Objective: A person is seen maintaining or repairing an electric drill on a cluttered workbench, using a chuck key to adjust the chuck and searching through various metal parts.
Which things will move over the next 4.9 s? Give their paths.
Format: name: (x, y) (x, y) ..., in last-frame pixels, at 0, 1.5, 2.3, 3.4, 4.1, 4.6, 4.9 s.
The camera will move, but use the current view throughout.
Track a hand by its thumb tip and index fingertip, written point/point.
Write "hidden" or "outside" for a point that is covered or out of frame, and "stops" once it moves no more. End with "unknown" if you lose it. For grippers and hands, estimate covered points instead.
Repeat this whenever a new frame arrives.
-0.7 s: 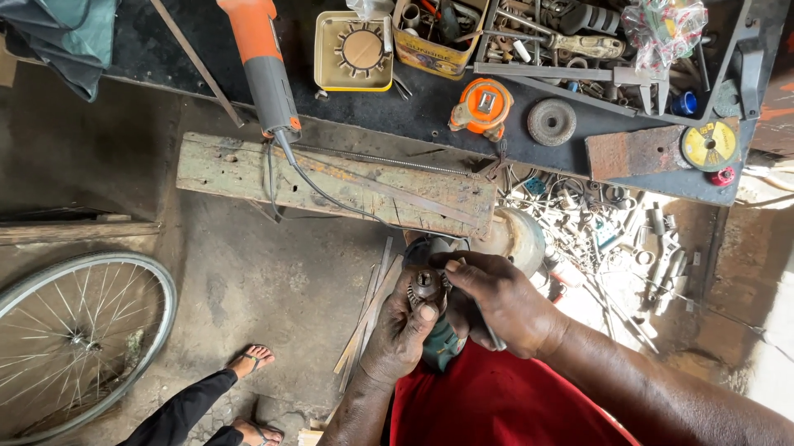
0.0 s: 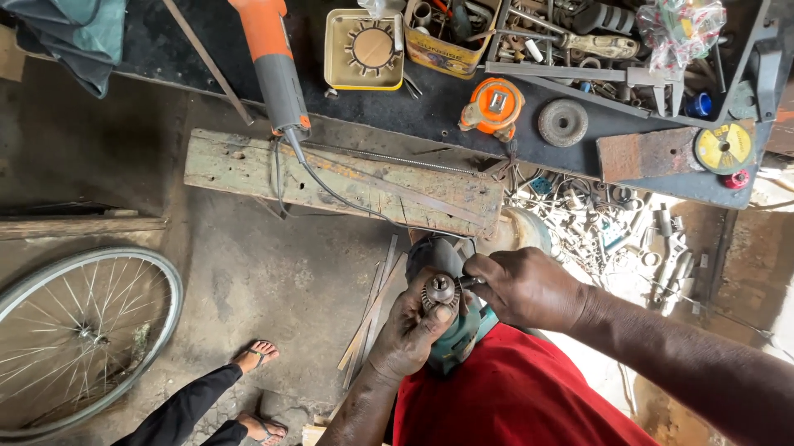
teal electric drill: (452, 320) (468, 277) (422, 253) (403, 194) (393, 168) (393, 163) (419, 208)
metal chuck key: (469, 281) hidden (493, 199) (551, 1) (512, 41) (531, 105) (492, 148)
thin metal drill bit: hidden hidden (476, 188) outside (479, 3) (464, 28) (464, 28)
left hand: (445, 311)/(460, 294) (477, 274)/(481, 256) (420, 223)/(420, 215) (399, 177)/(394, 179) (392, 149)/(391, 154) (392, 145)/(391, 152) (421, 195)/(428, 182)
right hand: (472, 284)/(469, 267) (464, 175)/(469, 217) (449, 198)/(436, 222) outside (495, 27)/(496, 13) (560, 72)/(543, 69) (529, 112)/(509, 108)

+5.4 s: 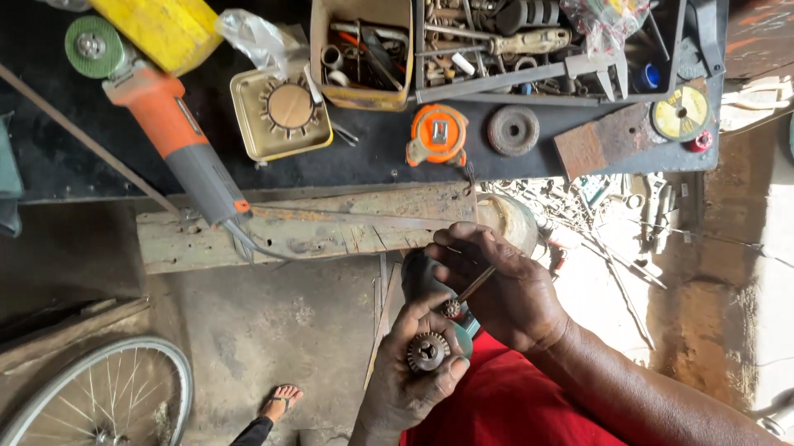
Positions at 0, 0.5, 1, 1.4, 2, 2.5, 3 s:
teal electric drill: (444, 344) (456, 382) (456, 371) (463, 361) (477, 353) (517, 369) (574, 421)
metal chuck key: (470, 290) (480, 315) (481, 287) (484, 275) (511, 295) (543, 318) (619, 330)
left hand: (459, 360)/(451, 297) (465, 377)/(469, 329) (443, 347)/(445, 326) (418, 317)/(442, 308) (460, 321)/(452, 294) (481, 371)/(483, 324) outside/(540, 354)
right hand: (487, 235)/(456, 234) (491, 257)/(462, 263) (470, 278)/(463, 293) (499, 274)/(502, 295) (504, 286)/(491, 283) (553, 268)/(537, 279) (595, 397)/(593, 292)

